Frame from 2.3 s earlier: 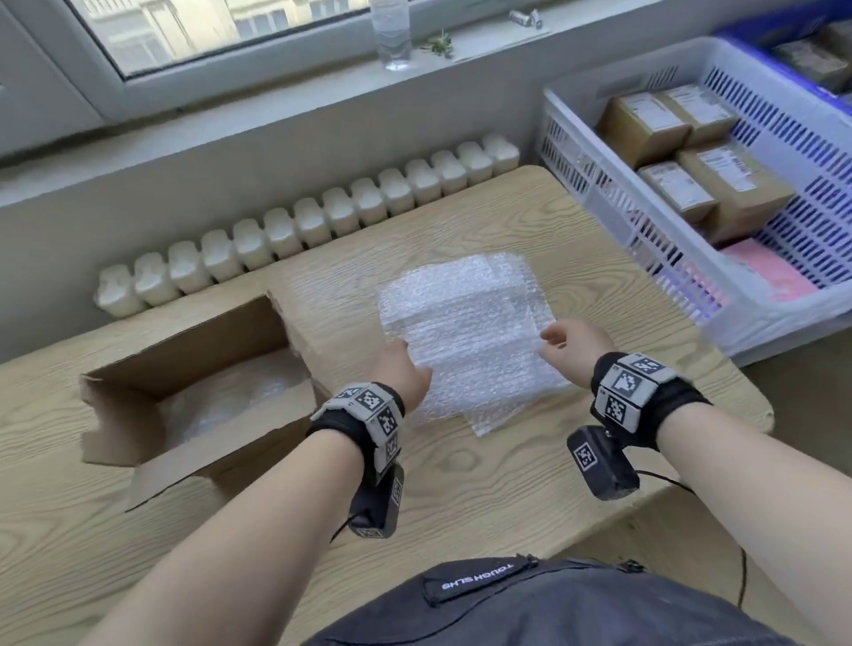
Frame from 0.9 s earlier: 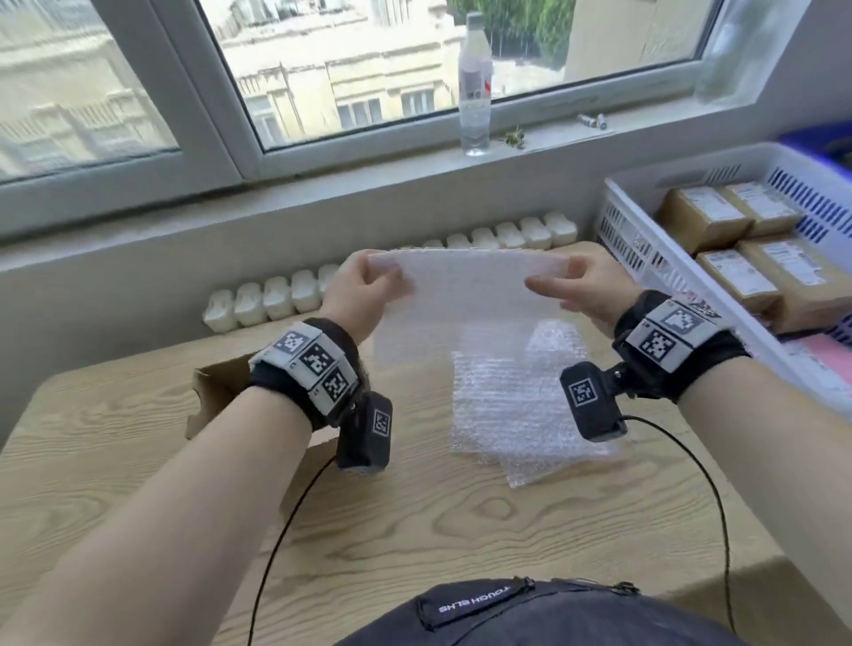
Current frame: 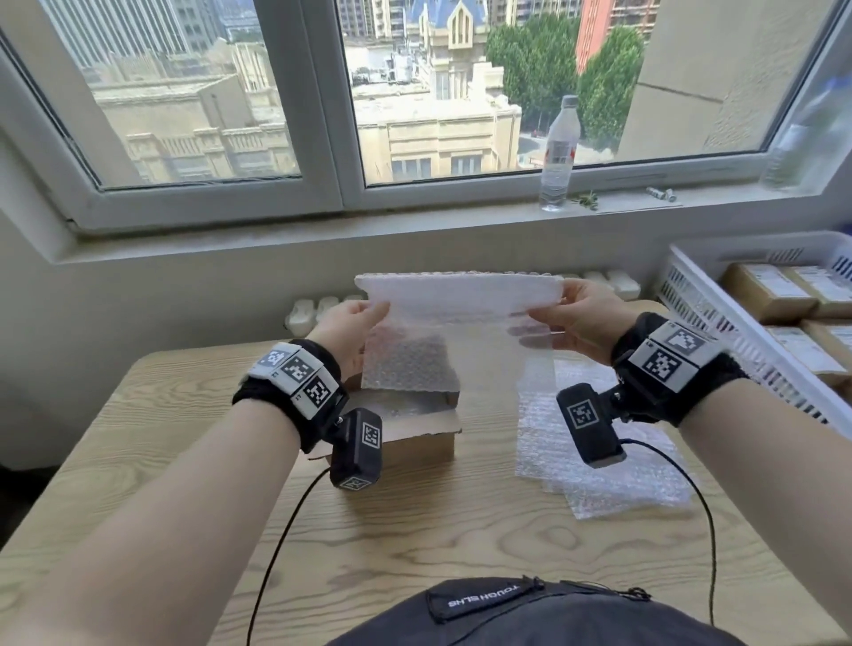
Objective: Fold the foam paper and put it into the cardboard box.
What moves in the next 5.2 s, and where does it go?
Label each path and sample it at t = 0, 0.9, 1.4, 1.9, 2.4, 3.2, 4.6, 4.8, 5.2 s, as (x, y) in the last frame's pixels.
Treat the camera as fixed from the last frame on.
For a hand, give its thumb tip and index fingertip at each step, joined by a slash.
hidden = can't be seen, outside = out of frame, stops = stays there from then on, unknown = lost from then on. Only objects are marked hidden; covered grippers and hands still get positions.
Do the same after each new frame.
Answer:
bubble wrap sheet: (459, 326) (376, 365) (380, 387) (378, 399) (379, 400) (376, 401) (383, 406) stops
bubble wrap sheet: (599, 440) (599, 440) (599, 440) (599, 440) (599, 440) (599, 440) (599, 440) (598, 418) (594, 424)
left hand: (394, 300)/(392, 313) (316, 387)/(300, 340) (329, 409)/(339, 396) (404, 427)/(377, 421) (409, 447)/(381, 425) (412, 446)/(379, 416) (552, 443)/(540, 419) (550, 436)/(526, 414) (545, 430)/(520, 409)
right hand: (524, 312)/(521, 300) (433, 345)/(441, 343) (431, 394)/(423, 374) (417, 415)/(420, 398) (390, 413)/(399, 407) (391, 414)/(394, 402) (656, 462)/(653, 455) (663, 455)/(666, 448) (639, 450)/(652, 439)

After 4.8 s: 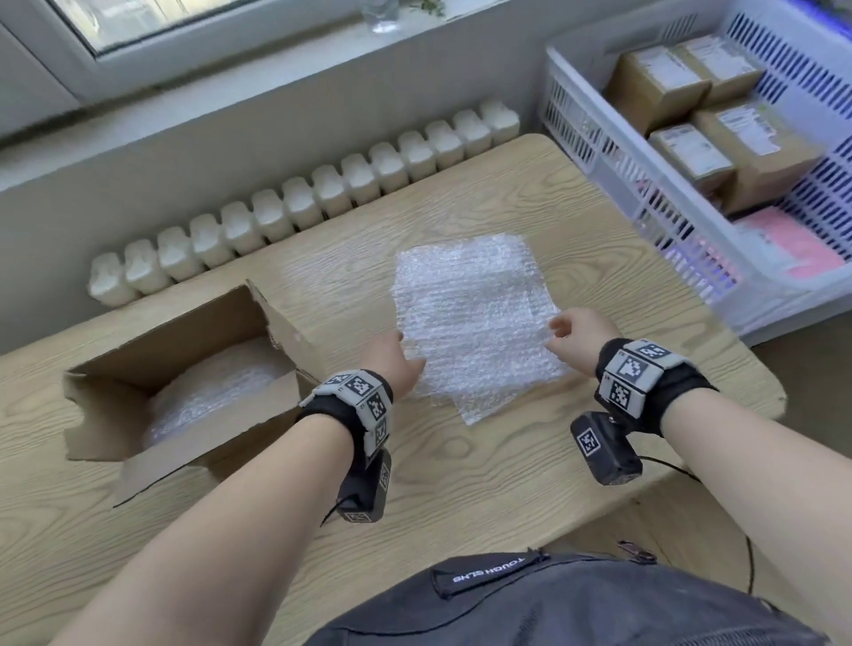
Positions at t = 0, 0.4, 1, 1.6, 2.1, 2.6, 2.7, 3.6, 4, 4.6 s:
bubble wrap sheet: (475, 316) (475, 320) (449, 282) (359, 260) (172, 313) (41, 377) (37, 378) (27, 349) (131, 382) (186, 381)
left hand: (425, 356)/(399, 332) (423, 344)/(397, 325) (384, 287)/(364, 276) (241, 253)/(230, 252) outside outside outside outside (40, 442)/(65, 421) (207, 415)/(193, 393)
right hand: (545, 338)/(550, 324) (523, 335)/(539, 313) (526, 272)/(536, 258) (461, 206)/(461, 199) (214, 250)/(235, 241) (121, 374)/(72, 344) (114, 363)/(61, 323) (105, 355)/(136, 248) (179, 372)/(196, 313) (250, 372)/(251, 353)

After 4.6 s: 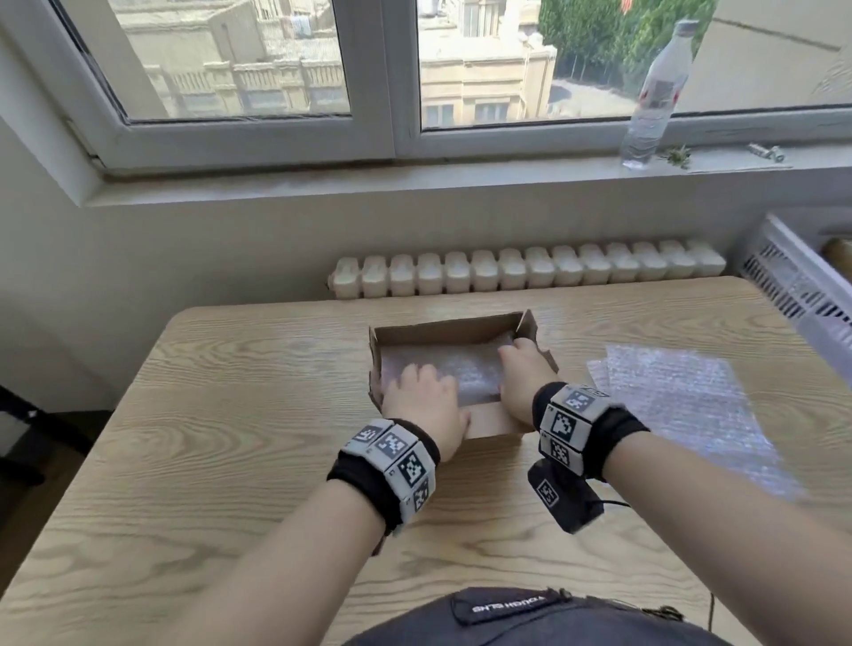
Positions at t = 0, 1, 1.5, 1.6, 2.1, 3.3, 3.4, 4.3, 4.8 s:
bubble wrap sheet: (692, 410) (692, 410) (692, 410) (692, 410) (692, 410) (667, 428) (667, 427) (663, 315) (534, 285)
left hand: (469, 403)/(447, 383) (486, 426)/(451, 402) (490, 424)/(448, 388) (492, 425)/(450, 387) (500, 414)/(473, 393) (632, 428)/(604, 404) (630, 424)/(605, 399) (603, 321)/(608, 299) (475, 258)/(430, 224)
right hand: (506, 383)/(503, 369) (463, 397)/(463, 376) (465, 398)/(462, 378) (464, 396)/(459, 374) (505, 405)/(499, 398) (767, 455)/(774, 444) (762, 451)/(772, 440) (803, 397)/(779, 353) (677, 228)/(697, 223)

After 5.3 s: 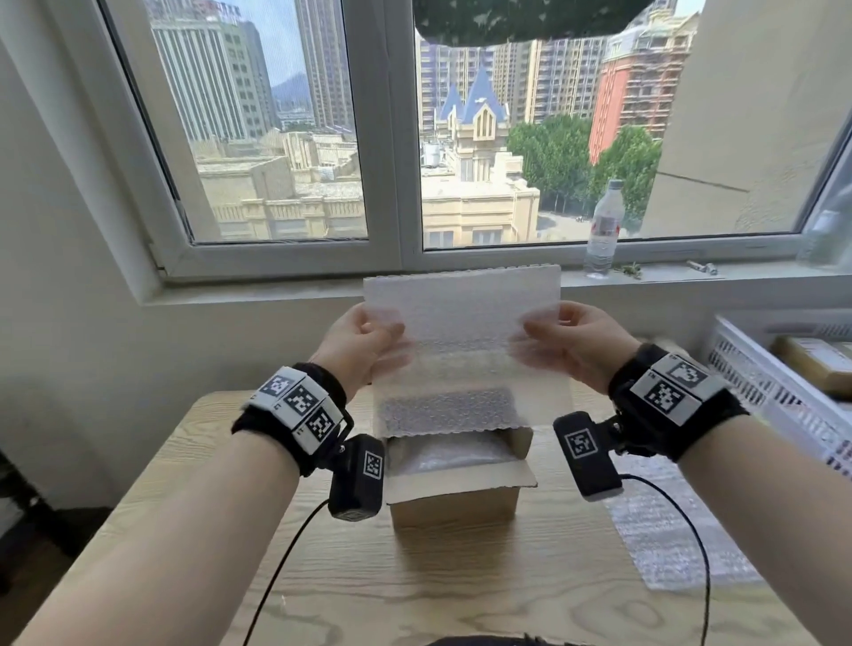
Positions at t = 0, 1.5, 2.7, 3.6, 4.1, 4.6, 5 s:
bubble wrap sheet: (466, 350) (467, 388) (446, 443) (442, 442) (442, 449) stops
bubble wrap sheet: (679, 526) (679, 526) (679, 526) (679, 526) (679, 526) (679, 526) (669, 499)
left hand: (403, 326)/(399, 319) (419, 391)/(401, 351) (469, 489)/(446, 463) (479, 493)/(446, 459) (524, 456)/(512, 442) (628, 494)/(615, 488) (645, 520)/(622, 510)
right hand: (526, 328)/(525, 319) (507, 370)/(516, 345) (451, 460)/(448, 449) (448, 460)/(451, 450) (530, 452)/(532, 459) (720, 501)/(718, 495) (732, 524)/(738, 493)

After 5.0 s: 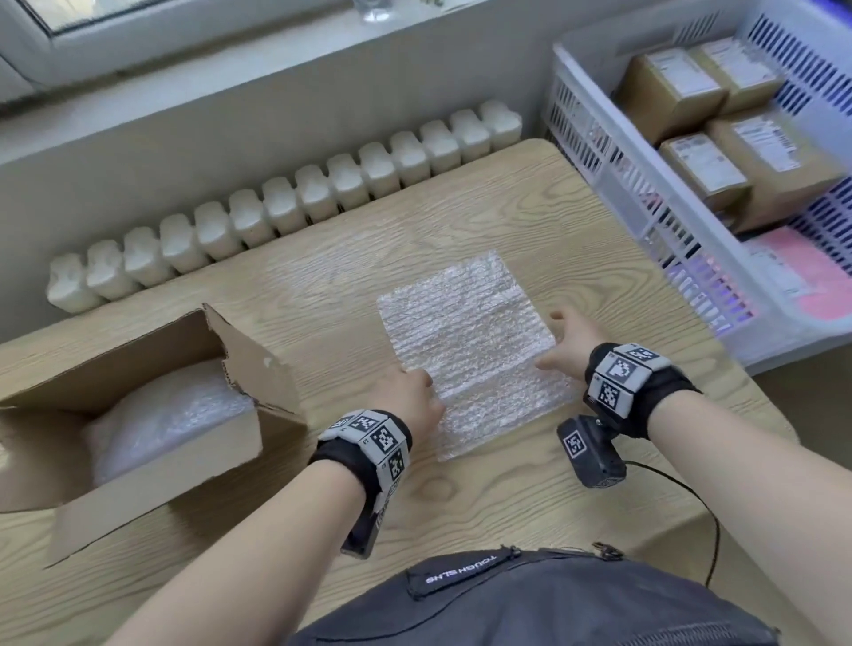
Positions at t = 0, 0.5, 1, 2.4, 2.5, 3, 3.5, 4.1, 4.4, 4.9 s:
cardboard box: (153, 433) (153, 433) (153, 433) (153, 433) (153, 433) (153, 433) (153, 433) (153, 433) (153, 433) (122, 440)
bubble wrap sheet: (475, 353) (467, 338) (338, 395) outside outside (82, 442) (102, 438) (113, 429) (109, 425) (65, 467)
left hand: (442, 396)/(427, 382) (425, 371)/(385, 349) (233, 373)/(228, 346) outside outside (98, 455)/(105, 405) (196, 484)/(164, 408) (197, 494)/(176, 413) (201, 494)/(171, 406) (79, 483)/outside
right hand: (535, 364)/(550, 317) (514, 326)/(500, 281) (431, 332)/(437, 299) (38, 292)/(20, 269) (20, 331)/(69, 282) (202, 395)/(193, 361) (132, 448)/(158, 403) (160, 420)/(177, 390) (156, 442)/(175, 393) (106, 490)/(158, 401)

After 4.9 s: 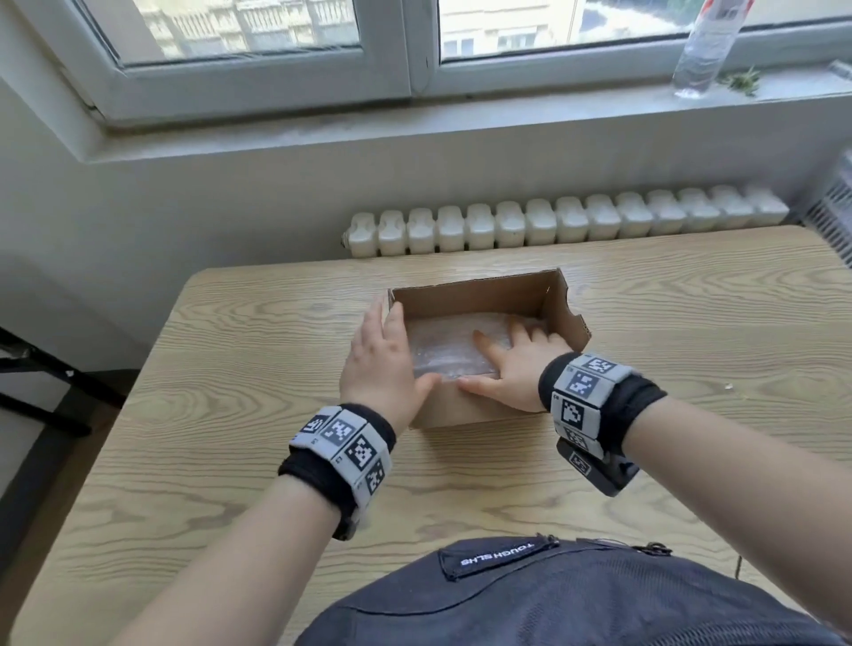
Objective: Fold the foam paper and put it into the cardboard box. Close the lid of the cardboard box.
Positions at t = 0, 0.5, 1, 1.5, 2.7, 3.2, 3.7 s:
cardboard box: (482, 346) (480, 340) (476, 348) (474, 352) (476, 349) (477, 339) (470, 286)
left hand: (439, 367)/(397, 296) (439, 368)/(433, 327) (488, 382)/(433, 369) (468, 397)/(440, 371) (456, 371)/(449, 346) (450, 355)/(454, 318) (451, 309)/(449, 268)
right hand: (454, 380)/(474, 332) (468, 345)/(473, 288) (523, 339)/(551, 283) (502, 388)/(525, 380) (496, 354)/(483, 322) (485, 358)/(482, 311) (478, 308)/(479, 260)

